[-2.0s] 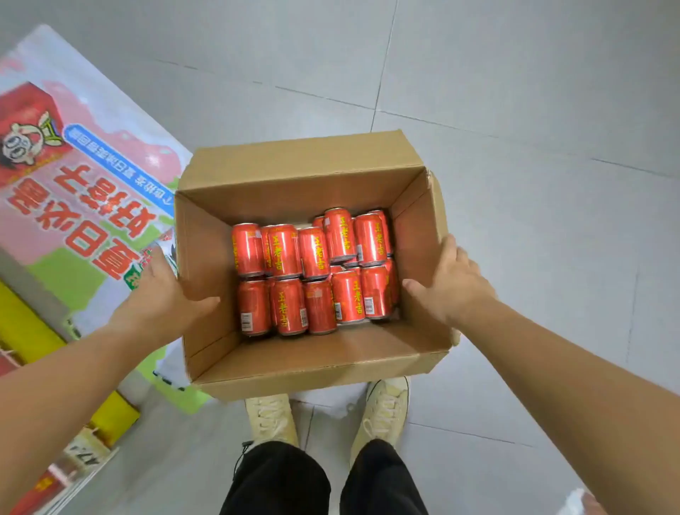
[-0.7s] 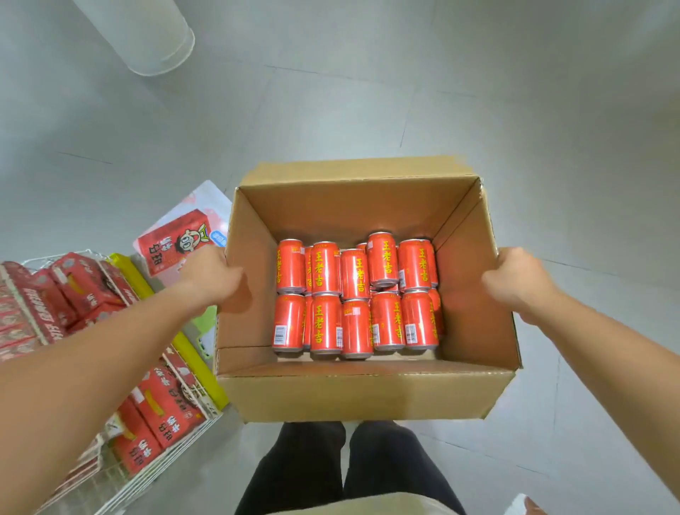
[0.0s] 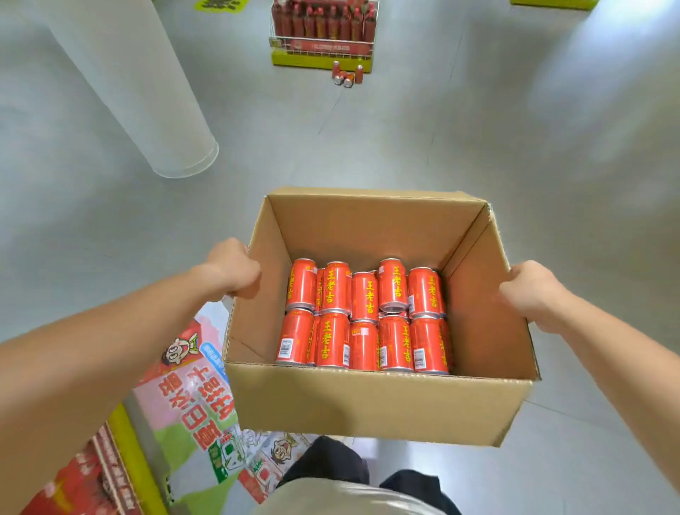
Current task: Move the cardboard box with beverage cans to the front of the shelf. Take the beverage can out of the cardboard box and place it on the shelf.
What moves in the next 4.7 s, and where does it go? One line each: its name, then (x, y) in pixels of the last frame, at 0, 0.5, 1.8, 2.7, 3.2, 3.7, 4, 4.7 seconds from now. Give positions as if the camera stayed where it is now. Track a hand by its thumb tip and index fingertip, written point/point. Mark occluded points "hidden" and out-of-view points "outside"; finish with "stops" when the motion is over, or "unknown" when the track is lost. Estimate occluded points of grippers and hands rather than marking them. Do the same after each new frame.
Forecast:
open cardboard box: (377, 313) (346, 147) outside (286, 3) (290, 41) (295, 56) (295, 58) (297, 72)
left hand: (248, 273)/(244, 277) (255, 112)/(254, 119) outside outside (262, 26)/(262, 27) (268, 42)/(267, 43) (268, 44)/(266, 46) (288, 58)/(284, 59)
right hand: (509, 296)/(506, 299) (441, 114)/(436, 119) outside outside (316, 31)/(313, 29) (316, 46)/(316, 46) (316, 48)/(318, 51) (306, 60)/(312, 59)

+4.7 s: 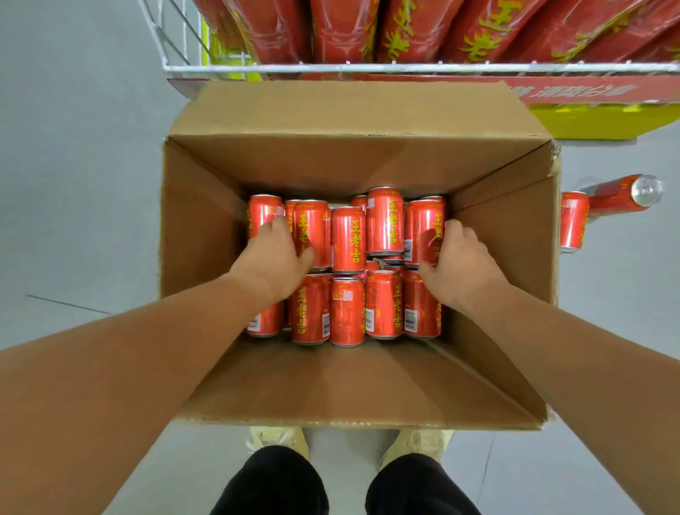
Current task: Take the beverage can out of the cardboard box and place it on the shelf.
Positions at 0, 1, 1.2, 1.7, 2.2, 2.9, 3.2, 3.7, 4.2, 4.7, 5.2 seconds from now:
red beverage can: (310, 234) (306, 191) (268, 39) hidden hidden hidden hidden hidden hidden hidden hidden
red beverage can: (425, 231) (439, 204) (580, 85) hidden hidden hidden hidden hidden hidden hidden hidden
left hand: (312, 250)/(285, 224) (339, 208)/(285, 166) (365, 115)/outside unknown
right hand: (419, 262)/(443, 227) (412, 218)/(460, 194) (522, 117)/(584, 92) unknown

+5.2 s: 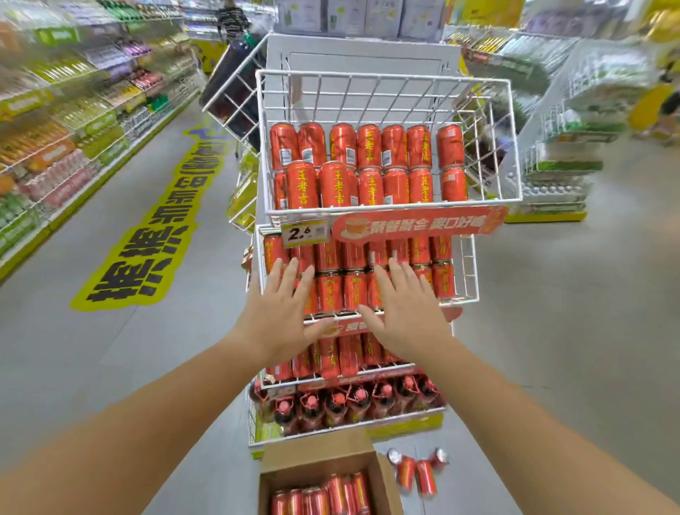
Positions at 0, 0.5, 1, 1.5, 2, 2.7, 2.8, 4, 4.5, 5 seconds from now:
red beverage can: outside outside outside outside outside outside outside (309, 341) (335, 220) (365, 156)
red beverage can: (337, 495) (337, 495) (337, 495) (337, 495) (334, 493) (338, 500) (339, 499) (376, 336) (407, 225) (418, 155)
left hand: (333, 314)/(309, 264) (336, 413)/(314, 376) (327, 509)/(306, 479) outside outside outside outside/(296, 511) (322, 355)/(300, 342) (358, 230)/(329, 237) (385, 159)/(359, 168)
right hand: (362, 303)/(379, 266) (358, 404)/(366, 372) (351, 498)/(357, 474) (339, 511)/(344, 487) (332, 502)/(341, 494) (333, 511)/(343, 498) (334, 511)/(344, 495) (361, 351)/(380, 332) (389, 240)/(414, 222) (407, 162)/(421, 154)

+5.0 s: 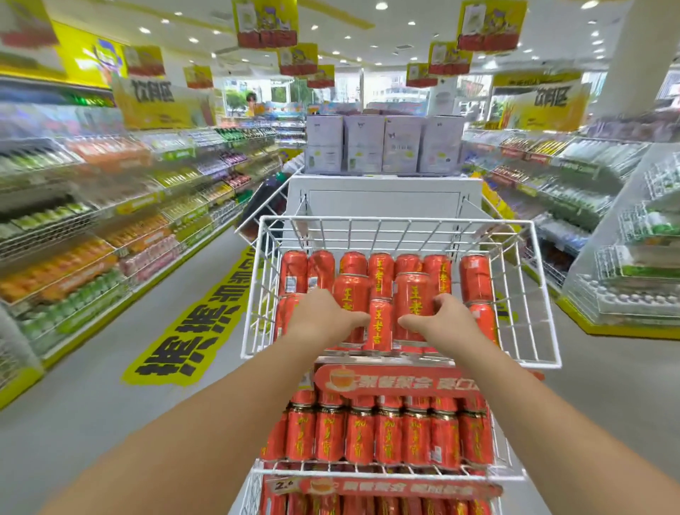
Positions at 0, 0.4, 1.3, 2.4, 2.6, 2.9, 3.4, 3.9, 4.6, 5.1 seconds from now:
red beverage can: (351, 308) (363, 316) (370, 321) (364, 322) stops
red beverage can: (413, 308) (408, 318) (399, 324) stops
left hand: (371, 313)/(339, 323) (381, 323)/(358, 320) (376, 336)/(351, 297) (371, 341)/(347, 326) (362, 360)/(335, 330) (330, 434)/(313, 353) outside/(289, 488) outside outside outside
right hand: (398, 316)/(422, 302) (396, 330)/(408, 319) (391, 340)/(406, 322) (387, 336)/(412, 314) (379, 351)/(405, 329) (356, 409)/(387, 363) outside outside outside outside

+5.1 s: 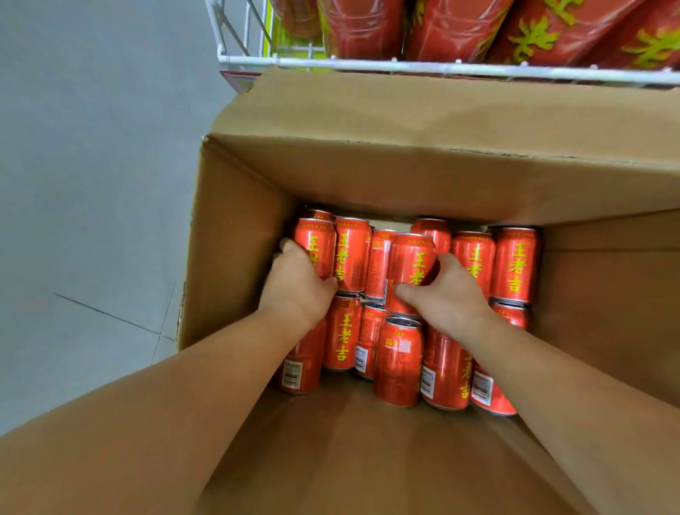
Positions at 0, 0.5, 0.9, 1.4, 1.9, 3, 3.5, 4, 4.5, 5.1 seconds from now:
red beverage can: (313, 253) (344, 258) (413, 230) hidden hidden hidden hidden hidden hidden hidden
red beverage can: (410, 274) (452, 290) hidden hidden hidden hidden hidden hidden hidden hidden
left hand: (335, 277)/(302, 246) (372, 291)/(328, 253) (504, 342)/(340, 223) unknown
right hand: (392, 287)/(421, 268) (424, 305)/(455, 270) outside unknown

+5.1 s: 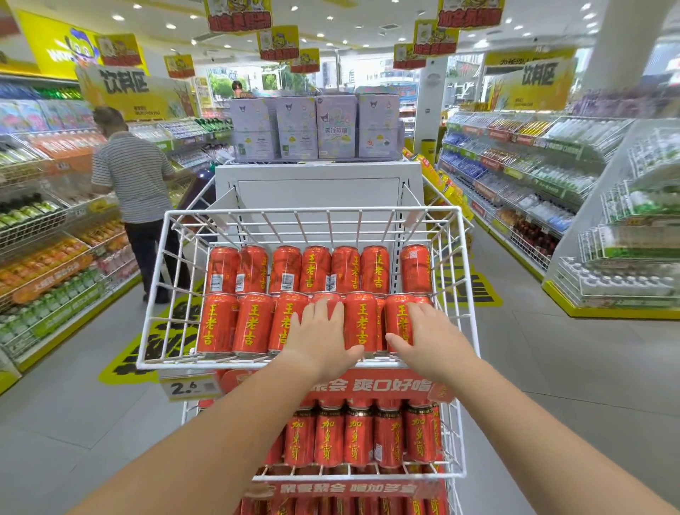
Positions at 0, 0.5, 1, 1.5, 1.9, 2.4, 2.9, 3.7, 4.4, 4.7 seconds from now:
left hand: (363, 342)/(339, 297) (285, 401)/(277, 338) outside/(186, 465) outside outside outside outside outside outside outside
right hand: (387, 331)/(407, 304) (309, 389)/(344, 337) outside/(268, 470) outside outside outside outside outside outside outside

